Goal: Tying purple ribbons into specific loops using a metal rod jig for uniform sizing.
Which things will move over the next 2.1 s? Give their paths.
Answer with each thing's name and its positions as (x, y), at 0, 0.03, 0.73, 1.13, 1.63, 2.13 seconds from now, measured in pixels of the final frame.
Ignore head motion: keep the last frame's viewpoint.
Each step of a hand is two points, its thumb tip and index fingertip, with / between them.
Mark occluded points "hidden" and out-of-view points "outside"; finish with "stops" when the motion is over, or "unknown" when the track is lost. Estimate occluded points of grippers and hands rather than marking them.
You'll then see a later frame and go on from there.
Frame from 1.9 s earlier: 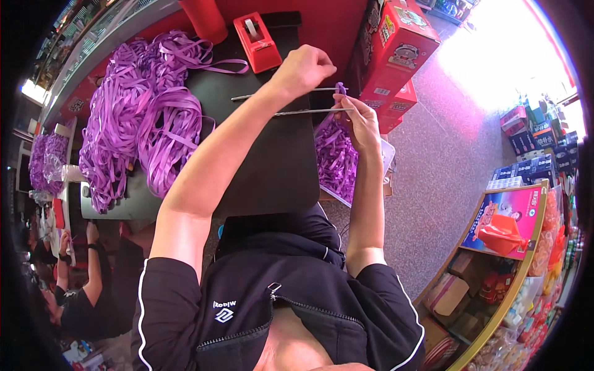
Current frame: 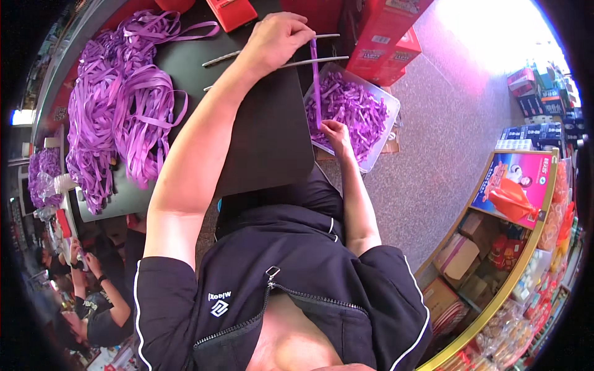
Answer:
purple ribbon strip: (316, 83) (317, 84) (320, 77) (321, 68) (312, 76) (322, 97)
right hand: (320, 124)/(319, 122) (320, 125)/(320, 123) (318, 116)/(313, 115) (324, 103)/(325, 102) (319, 117)/(320, 115) (327, 163)/(329, 157)

